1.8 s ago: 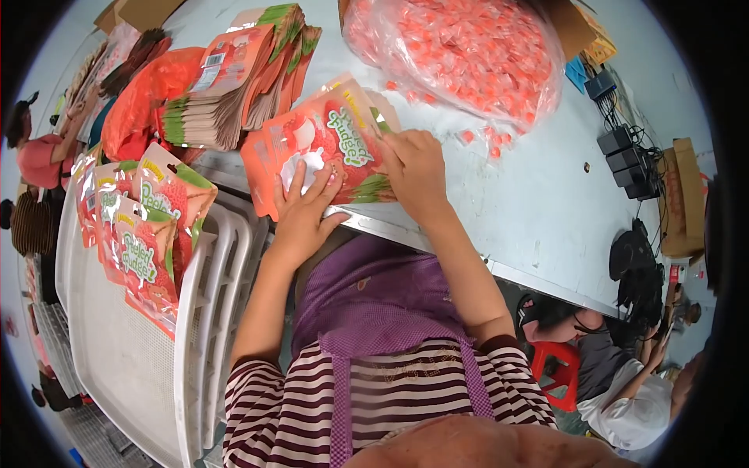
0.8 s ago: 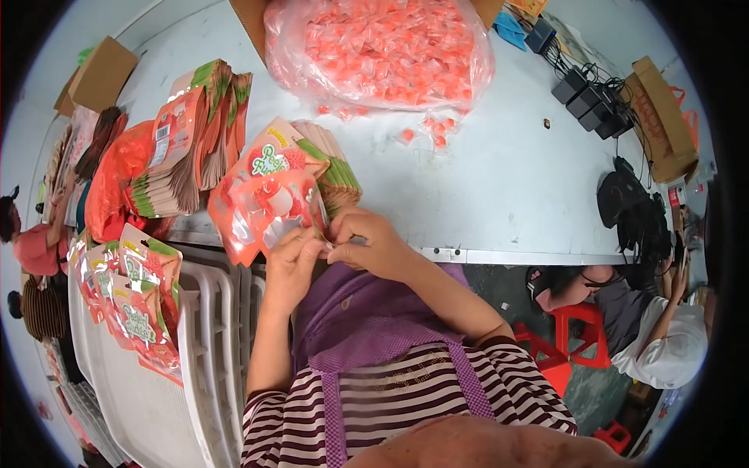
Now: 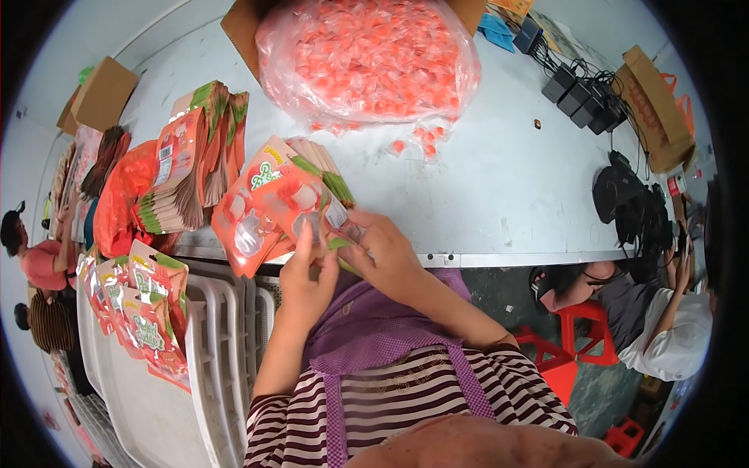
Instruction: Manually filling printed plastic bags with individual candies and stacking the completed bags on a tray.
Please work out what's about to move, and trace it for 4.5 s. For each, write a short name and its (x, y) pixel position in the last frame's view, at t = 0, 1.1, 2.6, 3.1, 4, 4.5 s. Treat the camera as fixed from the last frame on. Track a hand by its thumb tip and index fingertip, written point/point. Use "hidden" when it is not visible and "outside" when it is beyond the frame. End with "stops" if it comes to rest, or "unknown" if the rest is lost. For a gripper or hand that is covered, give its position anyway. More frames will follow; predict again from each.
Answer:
printed candy pouch: (302, 208) (332, 223) (308, 218) stops
pair of wrapped red candies: hidden hidden hidden (523, 191) (534, 197) (540, 200)
left hand: (333, 252)/(332, 242) (344, 278)/(342, 274) (318, 203)/(310, 206) (311, 205)/(304, 204) stops
right hand: (350, 248)/(355, 237) (370, 250)/(372, 238) (440, 161)/(439, 153) (532, 178)/(534, 165) (511, 195)/(514, 185) (472, 212)/(481, 190)

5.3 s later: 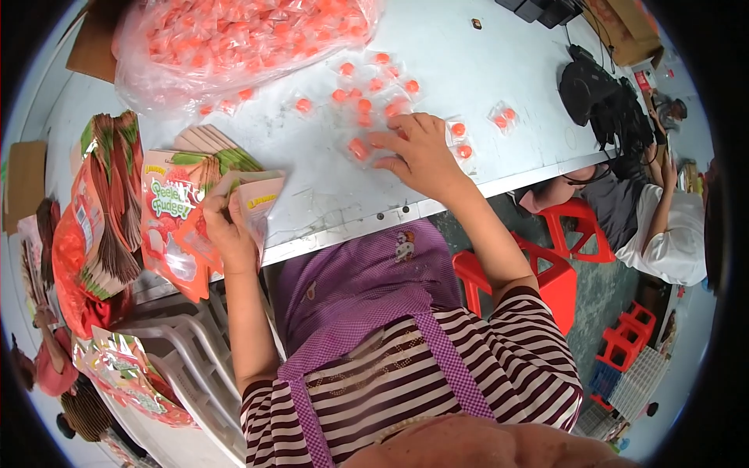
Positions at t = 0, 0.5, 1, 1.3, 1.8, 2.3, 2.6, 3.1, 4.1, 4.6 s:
wrapped oblong red candy: (358, 149) (358, 149) (456, 75) (493, 46) stops
right hand: (383, 163)/(380, 141) (380, 166)/(388, 148) (447, 78)/(451, 73) (487, 53)/(501, 43) (419, 112)/(403, 96) (430, 132)/(419, 112) (384, 121)/(371, 107) (365, 127)/(365, 89) (365, 129)/(357, 95) (373, 100)/(373, 81)

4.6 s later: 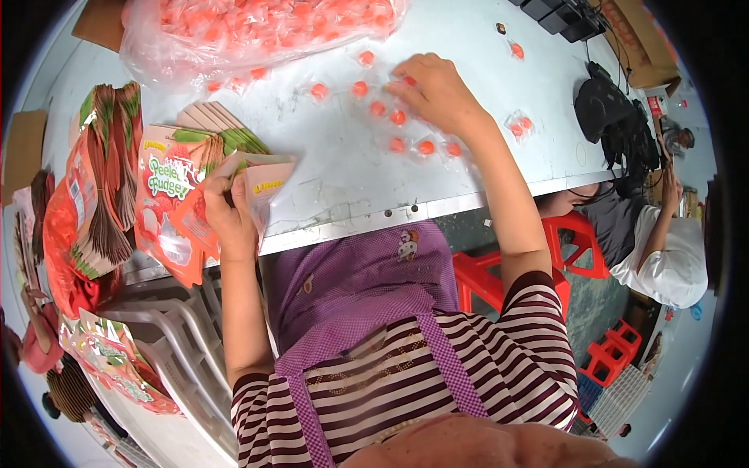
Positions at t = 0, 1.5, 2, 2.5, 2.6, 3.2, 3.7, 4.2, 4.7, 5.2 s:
printed candy pouch: (243, 199) (252, 189) (319, 167) (339, 159) (342, 156) (336, 140) (327, 143) (321, 191) (306, 184) (360, 170)
handful of wrapped red candies: (380, 99) (401, 117) (444, 100) (407, 109) (408, 108) (401, 132) hidden hidden hidden hidden
handful of wrapped red candies: hidden (510, 152) (510, 152) (510, 152) (510, 152) (510, 152) (510, 152) (510, 152) (510, 152) (450, 149)
left hand: (235, 180)/(228, 182) (243, 177)/(241, 173) (364, 164)/(366, 154) (379, 141)/(382, 133) (384, 142)/(386, 132) (384, 147)/(389, 137) (377, 132)/(382, 125) (321, 160)/(316, 153) (284, 173)/(274, 165) (345, 162)/(344, 160)
right hand: (391, 93)/(392, 73) (383, 151)/(383, 132) (424, 96)/(427, 104) (418, 97)/(410, 102) (417, 101)/(408, 104) (419, 100)/(405, 90) (404, 109)/(398, 97) (330, 213)/(334, 172) (492, 123)/(494, 92) (411, 157)/(417, 122)

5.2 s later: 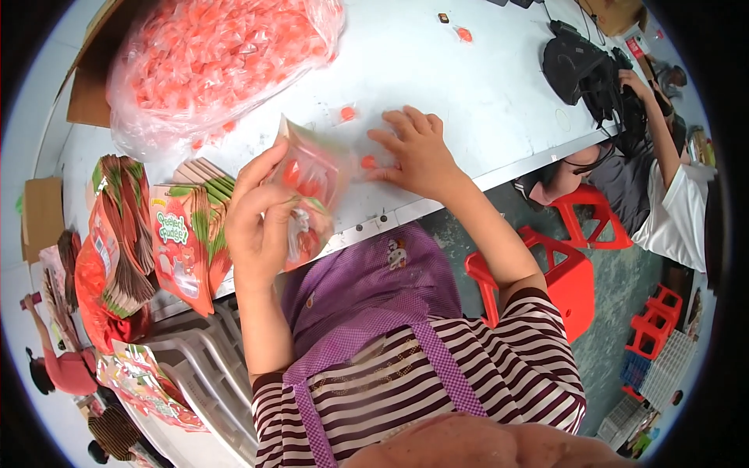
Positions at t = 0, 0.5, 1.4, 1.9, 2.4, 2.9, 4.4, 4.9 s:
printed candy pouch: (304, 197) (322, 180) (312, 212) (295, 218) (300, 214) (300, 237) (295, 265) (289, 278)
handful of wrapped red candies: (392, 156) (402, 126) (306, 186) hidden hidden hidden hidden hidden
wrapped round red candy: (348, 112) (348, 112) (348, 112) (348, 112) (363, 124) hidden hidden hidden
left hand: (289, 193)/(288, 192) (339, 174)/(344, 167) (309, 193)/(307, 191) (273, 219)/(266, 214) (284, 208)/(281, 206) (294, 210)/(291, 208) (249, 287)/(244, 280) (249, 298)/(239, 293)
right hand: (379, 170)/(374, 135) (417, 88)/(403, 105) (320, 241)/(325, 193) (355, 158)/(351, 113) (365, 133)/(364, 127) (304, 196)/(284, 175) (325, 236)/(329, 232) (319, 255)/(321, 244)

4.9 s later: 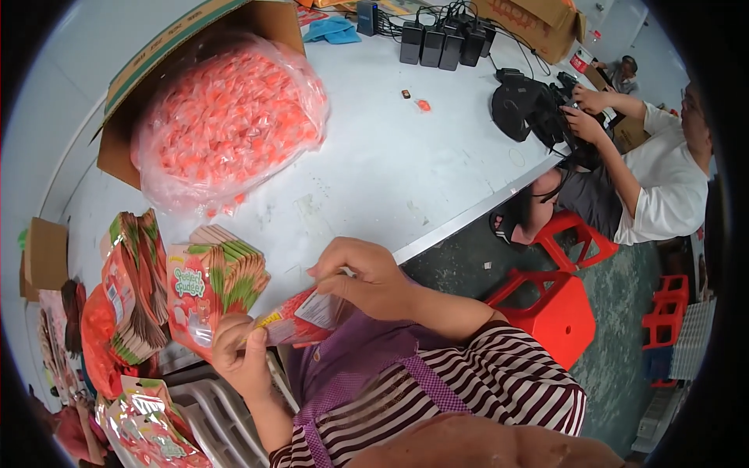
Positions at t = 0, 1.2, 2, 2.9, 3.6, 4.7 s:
printed candy pouch: (298, 314) (290, 410) outside (145, 460) (136, 439) (136, 439)
printed candy pouch: (192, 297) (192, 297) (192, 297) (198, 300) (241, 317) (257, 305)
left hand: (264, 330)/(255, 328) (291, 405)/(274, 406) outside (189, 460)/(153, 458) (275, 296)/(266, 297) (305, 327)/(315, 307)
right hand: (322, 286)/(323, 277) (305, 372)/(287, 379) (268, 345)/(254, 331) (204, 263)/(200, 246) (282, 300)/(285, 295) (311, 305)/(299, 303)

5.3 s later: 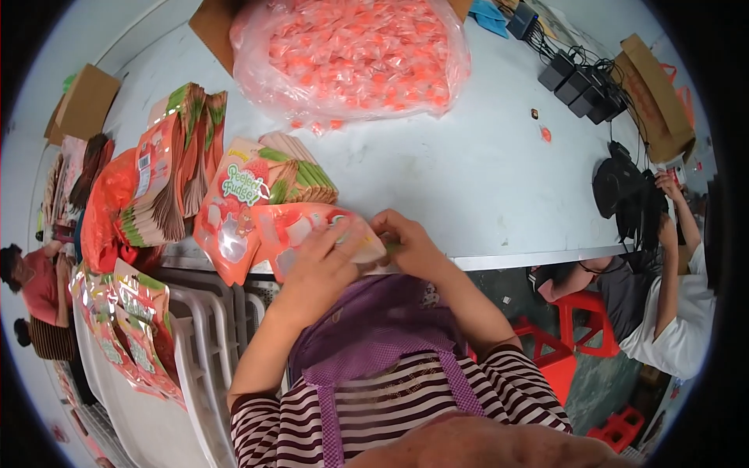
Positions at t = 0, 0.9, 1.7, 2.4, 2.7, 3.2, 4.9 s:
wrapped round red candy: hidden hidden hidden (468, 193) (491, 207) hidden hidden
left hand: (350, 273)/(347, 267) (324, 238)/(323, 226) (320, 234)/(315, 232) stops
right hand: (377, 243)/(369, 219) (381, 105)/(386, 81) (385, 134)/(381, 122) (460, 223)/(466, 208) (488, 231)/(494, 219) (489, 210)/(499, 198) (473, 197)/(477, 180)

